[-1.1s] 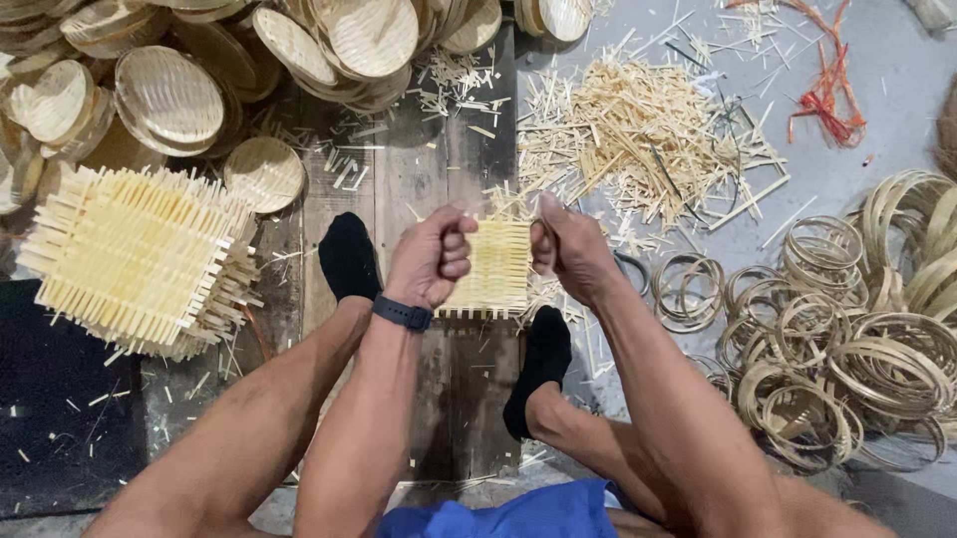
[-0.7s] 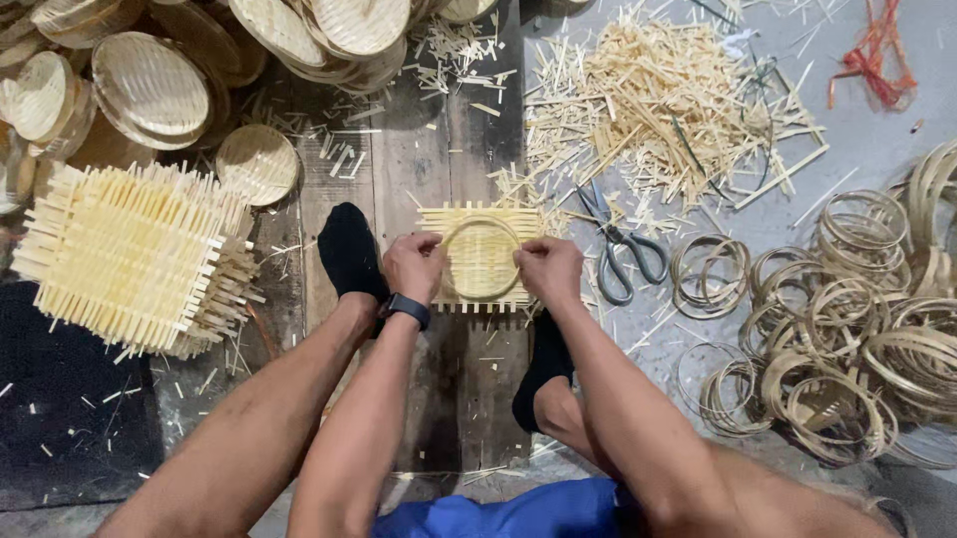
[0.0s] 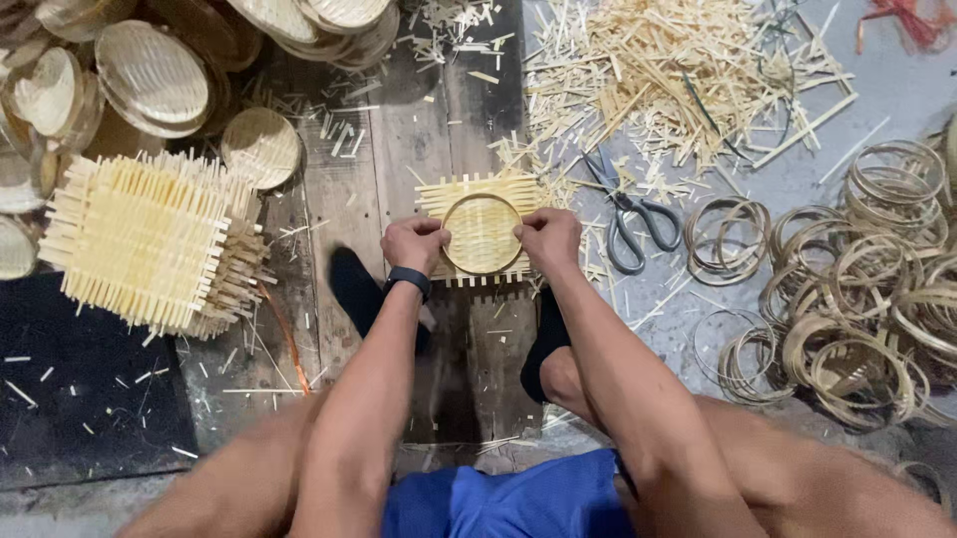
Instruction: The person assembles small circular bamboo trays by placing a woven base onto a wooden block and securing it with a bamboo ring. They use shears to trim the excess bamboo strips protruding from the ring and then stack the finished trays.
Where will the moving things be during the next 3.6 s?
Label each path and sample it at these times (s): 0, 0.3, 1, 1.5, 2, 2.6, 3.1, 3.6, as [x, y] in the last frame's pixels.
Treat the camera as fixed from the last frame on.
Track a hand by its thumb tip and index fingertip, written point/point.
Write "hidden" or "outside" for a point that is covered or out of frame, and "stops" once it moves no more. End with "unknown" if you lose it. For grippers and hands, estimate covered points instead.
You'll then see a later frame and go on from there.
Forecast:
square woven bamboo mat: [481, 230] [481, 230] [481, 230] [496, 230] [497, 225] [487, 232] [477, 234] [508, 210]
thin bamboo ring: [483, 233] [483, 232] [482, 237] [492, 233] [492, 230] [486, 235] [477, 235] [506, 213]
left hand: [444, 234]/[434, 224] [443, 232]/[434, 224] [444, 234]/[436, 226] [488, 203]/[488, 188] [477, 188]/[478, 189] [465, 193]/[462, 198] [448, 210]/[445, 212] [498, 250]/[507, 229]
right hand: [518, 228]/[525, 221] [518, 226]/[525, 220] [519, 230]/[526, 225] [482, 269]/[476, 283] [498, 252]/[499, 267] [497, 192]/[511, 203] [500, 180]/[507, 185] [651, 244]/[669, 225]

